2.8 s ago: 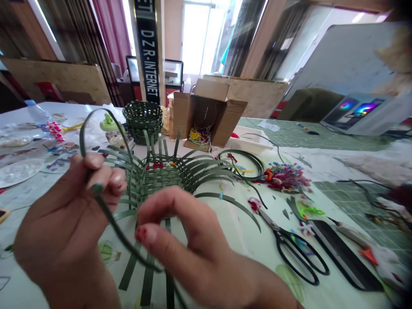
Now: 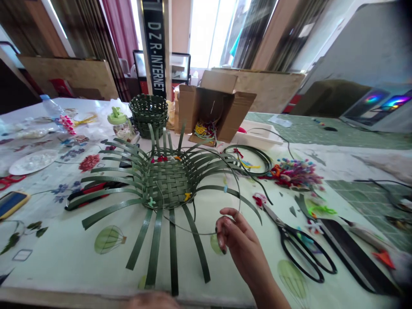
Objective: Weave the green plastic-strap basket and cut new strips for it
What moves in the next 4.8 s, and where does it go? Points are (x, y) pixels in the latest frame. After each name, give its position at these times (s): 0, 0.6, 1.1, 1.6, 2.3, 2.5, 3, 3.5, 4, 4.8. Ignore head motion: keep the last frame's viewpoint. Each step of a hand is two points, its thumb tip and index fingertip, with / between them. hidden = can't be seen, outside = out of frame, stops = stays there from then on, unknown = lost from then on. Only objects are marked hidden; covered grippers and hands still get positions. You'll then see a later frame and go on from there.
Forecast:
half-woven green strap basket: (169, 180) (169, 180) (169, 181) (170, 181) (177, 163) (177, 162) (177, 166) stops
long thin green weaving strip: (239, 202) (237, 195) (239, 193) (242, 194) (229, 165) (229, 163) (226, 164) (224, 166) stops
right hand: (226, 216)/(223, 213) (194, 222)/(193, 216) (205, 218)/(201, 211) (198, 223)/(190, 210) (200, 179)/(195, 170) (201, 175)/(195, 168) (201, 174)/(199, 172) (199, 178)/(194, 179) (197, 178)/(202, 182) (189, 178)/(196, 183)

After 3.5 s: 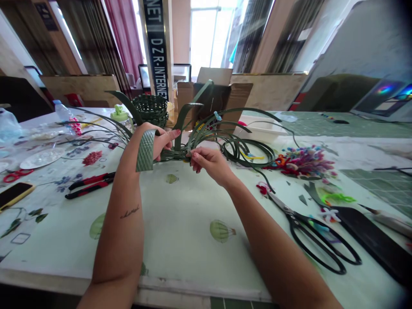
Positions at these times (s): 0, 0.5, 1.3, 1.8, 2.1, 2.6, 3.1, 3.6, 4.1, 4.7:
right hand: (192, 154)/(189, 158) (191, 155)/(197, 161) (184, 158)/(192, 163) (186, 157)/(200, 158) (185, 158)/(195, 160) (187, 163)/(184, 163) (184, 161)/(181, 161) (185, 160)/(180, 160) (184, 160)/(178, 159) (182, 159)/(177, 158)

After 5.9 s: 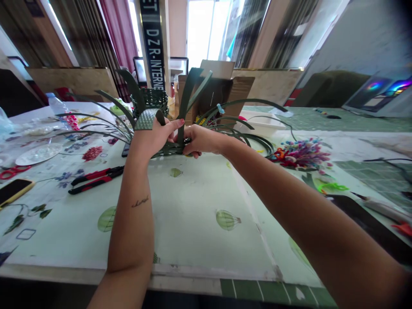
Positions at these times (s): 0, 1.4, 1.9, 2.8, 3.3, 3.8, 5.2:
half-woven green strap basket: (173, 147) (163, 166) (163, 161) (166, 159) (165, 157) (165, 157) (164, 162)
long thin green weaving strip: hidden (240, 173) (246, 180) (247, 169) (246, 165) (247, 167) (239, 171)
right hand: (187, 153)/(179, 150) (179, 186)/(179, 187) (181, 186)/(182, 187) (174, 190)/(183, 185) (177, 190)/(183, 184) (180, 188)/(182, 185) (193, 195)/(178, 182)

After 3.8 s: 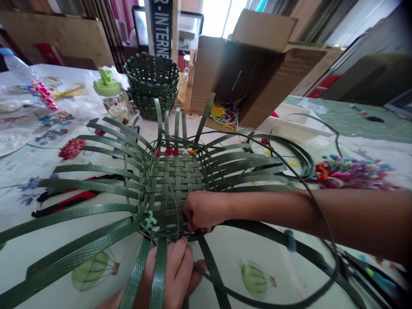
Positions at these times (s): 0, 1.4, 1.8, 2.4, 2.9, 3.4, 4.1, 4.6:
half-woven green strap basket: (174, 187) (174, 214) (184, 241) (182, 239) (182, 239) (178, 218) (178, 210) (187, 181)
long thin green weaving strip: (333, 245) (314, 248) (313, 259) (361, 262) (327, 258) (292, 232) (279, 215) hidden
right hand: (193, 229)/(197, 230) (215, 257)/(194, 243) outside/(218, 294) (260, 267)/(245, 264) (226, 291)/(213, 274) (211, 276)/(194, 263) (197, 245)/(186, 242) (207, 170)/(215, 180)

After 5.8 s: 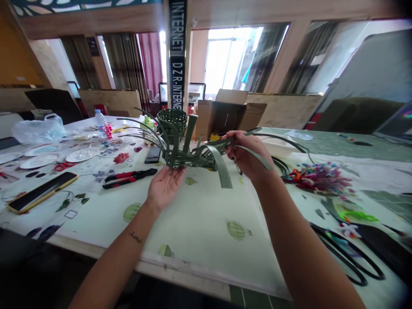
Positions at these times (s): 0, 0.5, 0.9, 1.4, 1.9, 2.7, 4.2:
half-woven green strap basket: (190, 154) (191, 158) (190, 160) (189, 162) (189, 162) (192, 160) (194, 164)
long thin green weaving strip: hidden (252, 126) (257, 122) (242, 124) (251, 137) (252, 141) (290, 217)
left hand: (166, 166)/(174, 164) (172, 169)/(178, 166) (174, 170)/(180, 167) (172, 167)/(181, 166) (182, 177)/(181, 172) (170, 168)/(181, 168) (174, 171)/(182, 171)
right hand: (236, 134)/(228, 135) (276, 125)/(277, 126) (285, 120)/(285, 120) (251, 125)/(248, 128) (244, 141)/(231, 147) (188, 177)/(189, 176) (189, 194)/(174, 185)

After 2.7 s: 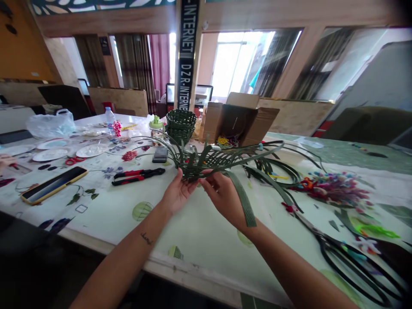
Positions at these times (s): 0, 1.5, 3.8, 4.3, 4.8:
half-woven green strap basket: (206, 162) (206, 166) (195, 167) (194, 169) (198, 171)
long thin green weaving strip: (274, 146) (315, 228) (252, 238) (243, 236) (240, 242)
left hand: (181, 169)/(192, 170) (185, 172)/(193, 173) (182, 196)/(180, 201) (169, 179)/(167, 176) (172, 180)/(173, 178)
right hand: (202, 179)/(202, 178) (204, 196)/(189, 186) (176, 180)/(181, 189) (179, 174)/(177, 179) (180, 183)/(177, 184)

